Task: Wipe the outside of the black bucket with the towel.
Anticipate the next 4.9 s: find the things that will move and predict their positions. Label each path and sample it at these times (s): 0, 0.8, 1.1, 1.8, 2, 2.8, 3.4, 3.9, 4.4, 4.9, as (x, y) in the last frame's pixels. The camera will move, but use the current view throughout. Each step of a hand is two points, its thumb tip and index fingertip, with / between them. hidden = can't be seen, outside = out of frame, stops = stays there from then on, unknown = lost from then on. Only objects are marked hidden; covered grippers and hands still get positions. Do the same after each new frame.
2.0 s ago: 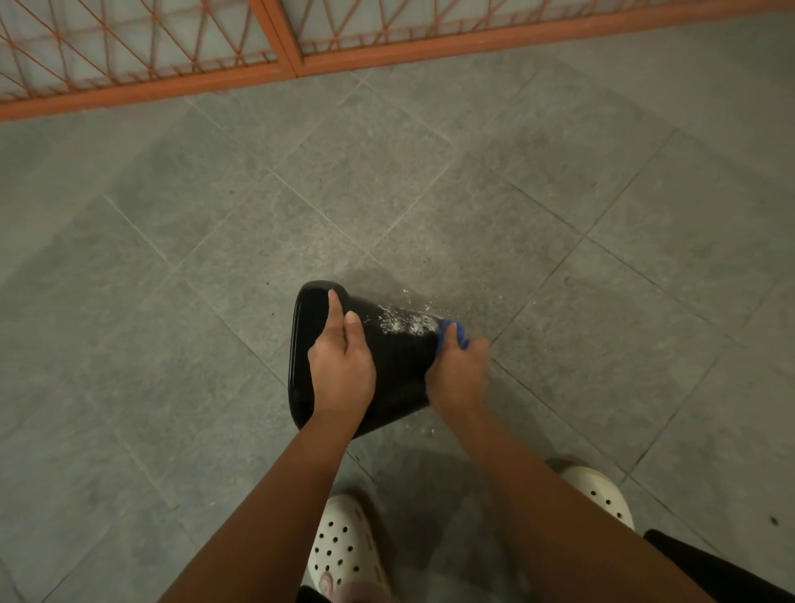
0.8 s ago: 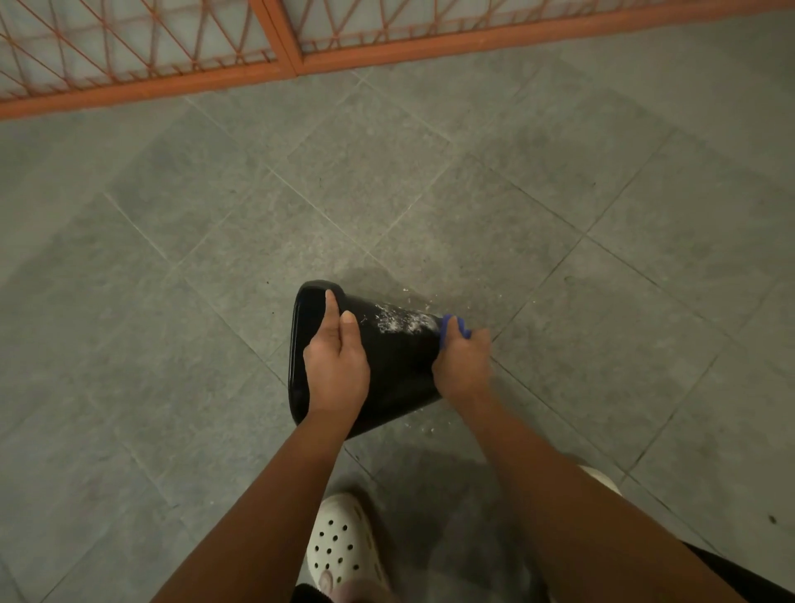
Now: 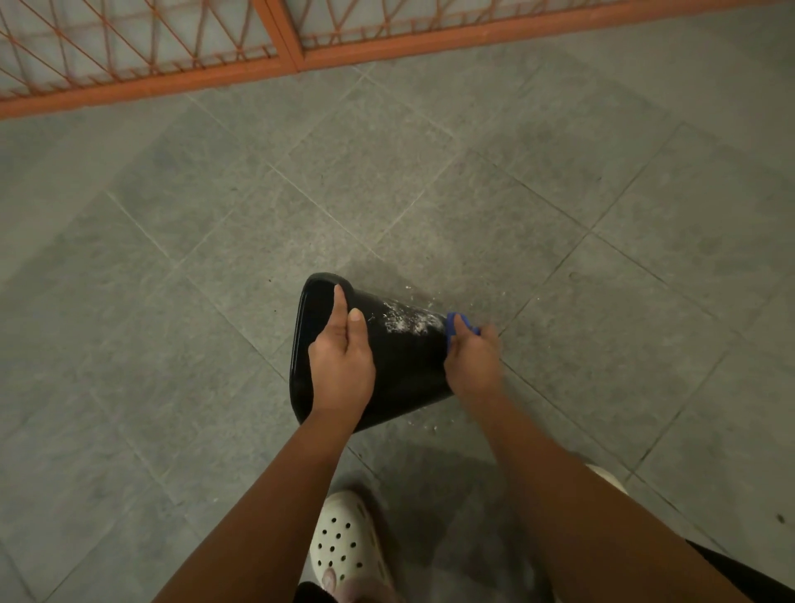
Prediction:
blue towel: (458, 327) (451, 326) (440, 321) (426, 325) (456, 329) (454, 329) (435, 337) (420, 330) (409, 321) (407, 311)
left hand: (351, 310)/(337, 280) (332, 309)/(317, 284) (340, 310)/(324, 281) (338, 310)/(324, 280) (340, 310)/(326, 281) (351, 310)/(337, 280) (355, 308)/(339, 277) (349, 307)/(339, 277) stops
right hand: (455, 334)/(462, 316) (452, 327)/(456, 327) (441, 324)/(444, 306) (431, 334)/(430, 314) (454, 338)/(461, 324) (455, 329)/(458, 314) (432, 358)/(433, 337) (423, 345)/(418, 331) (415, 335)/(407, 317) (413, 312)/(411, 301)

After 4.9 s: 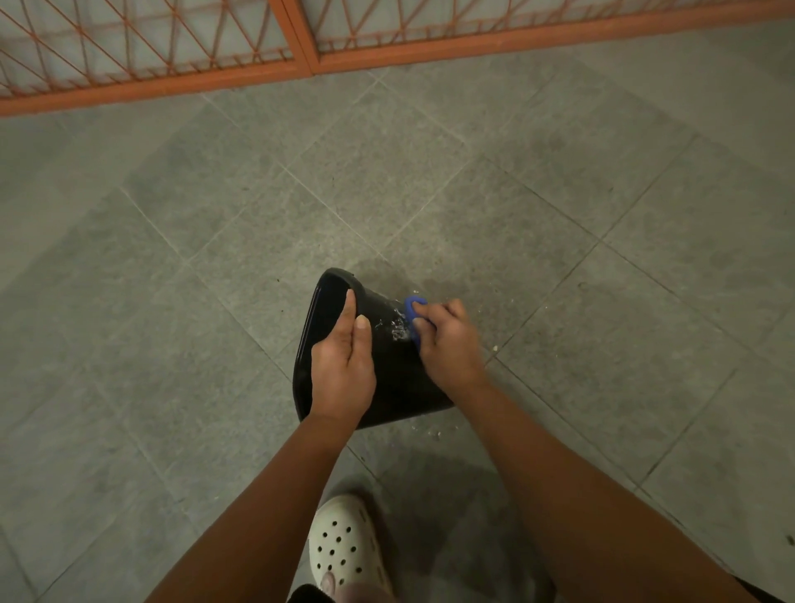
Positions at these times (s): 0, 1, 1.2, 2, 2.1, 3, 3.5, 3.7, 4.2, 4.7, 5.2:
blue towel: (415, 316) (434, 321) (411, 316) (418, 326) (419, 325) (419, 325) (428, 312) (416, 322) (412, 319) (414, 313) (410, 304)
left hand: (358, 316)/(350, 286) (365, 313)/(362, 285) (363, 312)/(363, 286) (369, 310)/(385, 302) (360, 311)/(378, 299) (356, 309)/(370, 294) (363, 310)/(377, 299) (367, 310)/(380, 298) (357, 305)/(371, 298) (359, 307)/(374, 298) (366, 310)/(382, 297)
right hand: (421, 317)/(419, 306) (425, 344)/(438, 299) (411, 341)/(413, 294) (404, 335)/(419, 316) (407, 316)/(422, 321) (408, 349)/(427, 289) (417, 322)/(444, 290) (408, 333)/(426, 302) (406, 319)/(427, 304) (407, 319)/(415, 294) (408, 304)/(412, 281)

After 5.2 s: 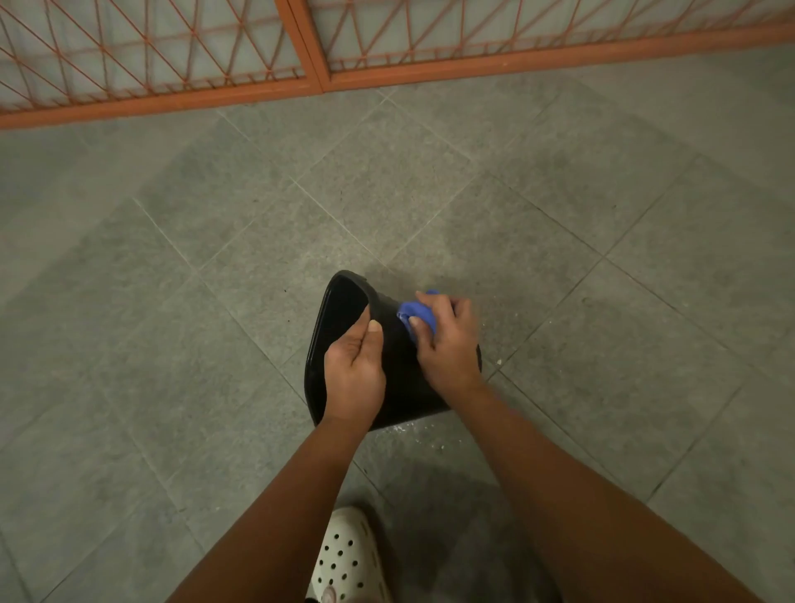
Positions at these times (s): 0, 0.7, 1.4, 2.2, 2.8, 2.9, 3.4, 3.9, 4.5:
black plastic bucket: (390, 354) (389, 356) (390, 356) (395, 374) (400, 376) (400, 383) (404, 387) (399, 380) (392, 372)
blue towel: (417, 317) (404, 313) (421, 328) (447, 332) (448, 351) (466, 344) (471, 344) (468, 339) (458, 353)
left hand: (374, 322)/(390, 310) (375, 325)/(394, 319) (372, 317)/(381, 305) (373, 329)/(384, 321) (368, 326)/(386, 325) (371, 330)/(385, 329) (376, 338)/(389, 335) (369, 329)/(388, 327) (355, 334)/(377, 330)
right hand: (415, 317)/(419, 294) (400, 320)/(413, 297) (415, 339)/(426, 307) (440, 345)/(423, 323) (413, 369)/(421, 346) (442, 358)/(437, 324) (441, 345)/(452, 330) (444, 336)/(459, 330) (443, 343)/(450, 341)

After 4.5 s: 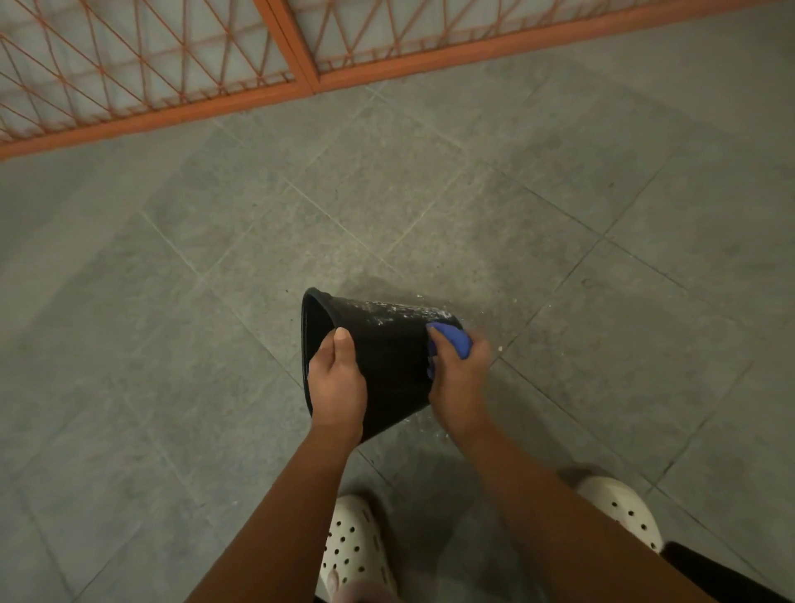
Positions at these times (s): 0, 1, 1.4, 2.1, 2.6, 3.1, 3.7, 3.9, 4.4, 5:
black plastic bucket: (381, 362) (379, 355) (377, 359) (380, 356) (382, 353) (382, 354) (382, 364) (378, 345) stops
blue towel: (450, 341) (416, 336) (439, 341) (403, 339) (394, 325) (405, 325) (416, 341) (408, 340) (410, 335) (431, 350)
left hand: (342, 326)/(365, 322) (347, 322)/(371, 319) (350, 319)/(368, 324) (349, 315)/(377, 317) (354, 316)/(384, 317) (355, 324)/(374, 317) (350, 320)/(364, 321) (346, 319)/(356, 319) (349, 332)/(361, 320) (348, 327)/(339, 298)
right hand: (434, 331)/(441, 329) (388, 346)/(395, 325) (443, 353)/(445, 313) (378, 340)/(396, 322) (373, 325)/(387, 316) (380, 319)/(394, 317) (402, 367)/(401, 320) (412, 361)/(422, 307) (420, 356)/(410, 313) (425, 378)/(412, 328)

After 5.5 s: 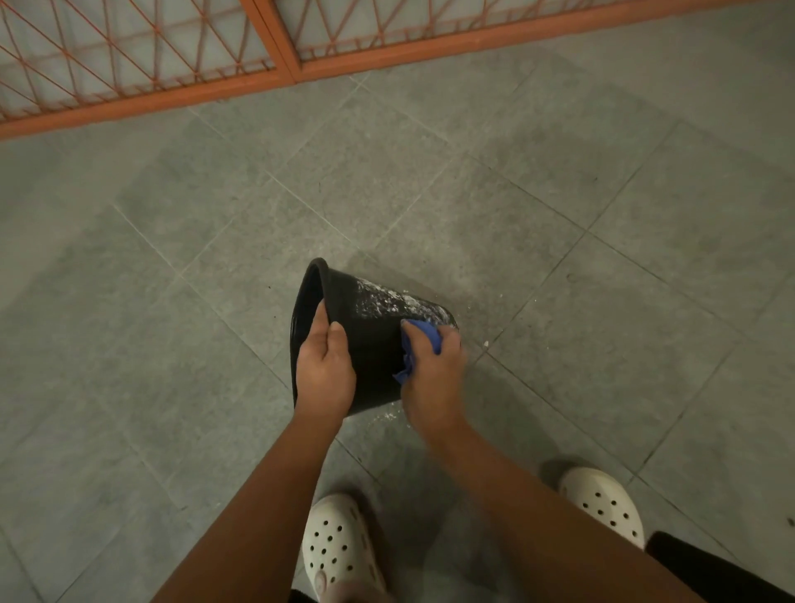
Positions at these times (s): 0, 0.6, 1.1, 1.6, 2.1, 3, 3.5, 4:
blue towel: (419, 342) (437, 332) (438, 332) (432, 342) (432, 334) (430, 327) (445, 330) (451, 327)
right hand: (413, 370)/(403, 318) (428, 358)/(429, 309) (429, 357)/(437, 311) (418, 365)/(433, 316) (415, 340)/(424, 328) (412, 328)/(428, 327) (426, 327)/(438, 313) (432, 327)/(447, 323)

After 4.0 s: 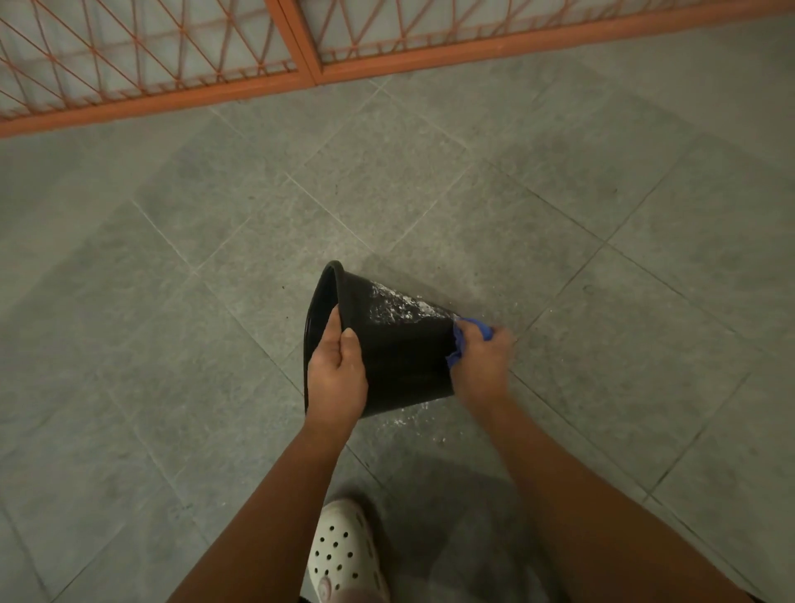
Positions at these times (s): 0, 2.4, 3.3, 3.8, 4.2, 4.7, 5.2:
blue towel: (467, 336) (413, 331) (409, 333) (398, 328) (407, 343) (430, 323) (422, 335)
left hand: (348, 327)/(343, 297) (367, 318)/(374, 290) (368, 318)/(379, 289) (365, 321)/(373, 292) (350, 325)/(357, 296) (368, 319)/(368, 292) (361, 322)/(362, 293)
right hand: (448, 335)/(463, 331) (397, 342)/(403, 317) (404, 351)/(400, 305) (406, 339)/(384, 296) (425, 363)/(406, 311) (427, 345)/(420, 302) (418, 367)/(409, 313)

